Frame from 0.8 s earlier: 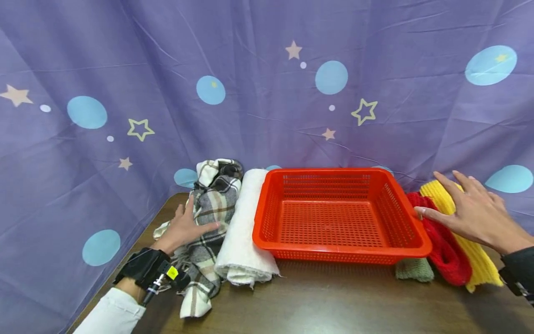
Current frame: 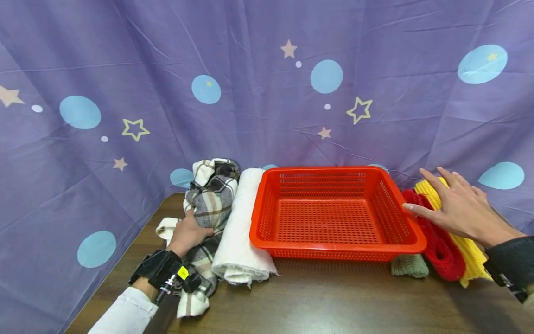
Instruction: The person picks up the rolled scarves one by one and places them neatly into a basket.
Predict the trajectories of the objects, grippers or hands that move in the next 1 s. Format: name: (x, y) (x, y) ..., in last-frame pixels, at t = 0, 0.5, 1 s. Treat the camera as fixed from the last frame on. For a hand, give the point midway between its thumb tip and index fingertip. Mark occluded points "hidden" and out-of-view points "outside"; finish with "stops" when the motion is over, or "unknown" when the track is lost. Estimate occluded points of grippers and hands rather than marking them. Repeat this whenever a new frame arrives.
plaid rolled scarf: (209, 219) (204, 214) (175, 183)
left hand: (195, 219) (184, 211) (152, 179)
right hand: (409, 189) (409, 188) (398, 182)

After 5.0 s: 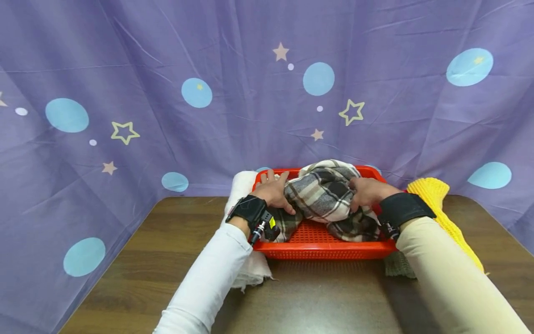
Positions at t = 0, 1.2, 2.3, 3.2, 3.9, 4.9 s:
left hand: (285, 192) (275, 203) (280, 193) (280, 205) (281, 213) (281, 226)
right hand: (344, 198) (332, 198) (331, 200) (332, 183) (348, 212) (353, 215)

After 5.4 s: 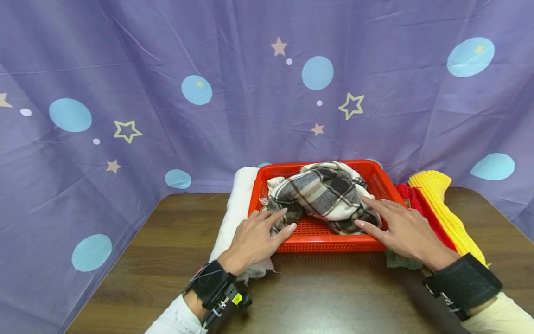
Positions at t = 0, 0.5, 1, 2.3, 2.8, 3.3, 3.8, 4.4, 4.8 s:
right hand: (353, 211) (353, 211) (353, 211) (353, 213) (355, 205) (355, 211) (359, 221) (358, 221) (354, 209)

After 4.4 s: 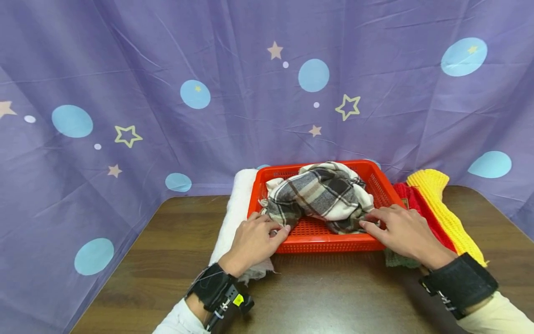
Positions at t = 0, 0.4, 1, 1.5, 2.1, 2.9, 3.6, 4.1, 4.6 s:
white rolled scarf: (231, 225) (231, 225) (231, 225) (239, 226) (239, 225) (220, 222) (217, 222) stops
left hand: (280, 228) (279, 229) (275, 212) (238, 204) (241, 215) (209, 218) (207, 223) (200, 220) (199, 221)
right hand: (356, 220) (352, 209) (353, 217) (353, 210) stops

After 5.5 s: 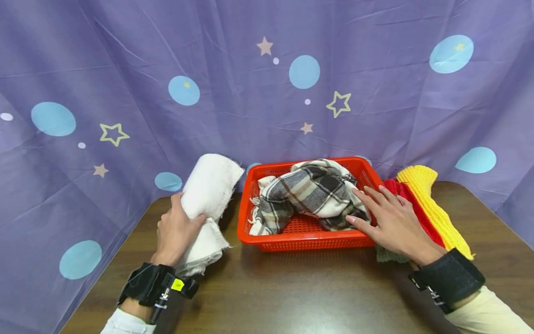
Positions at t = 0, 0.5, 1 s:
white rolled scarf: (204, 206) (221, 171) hidden
left hand: (186, 205) (202, 176) unknown

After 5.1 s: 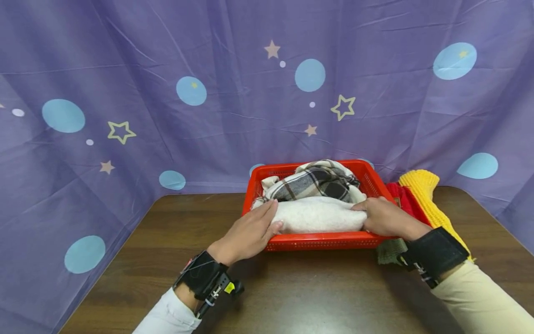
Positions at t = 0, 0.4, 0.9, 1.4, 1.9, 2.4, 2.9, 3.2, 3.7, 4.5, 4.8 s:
right hand: (348, 218) (346, 210) (346, 207) (346, 210) (345, 209) (345, 209) (346, 209) (346, 208) (348, 204) (347, 211) (350, 202)

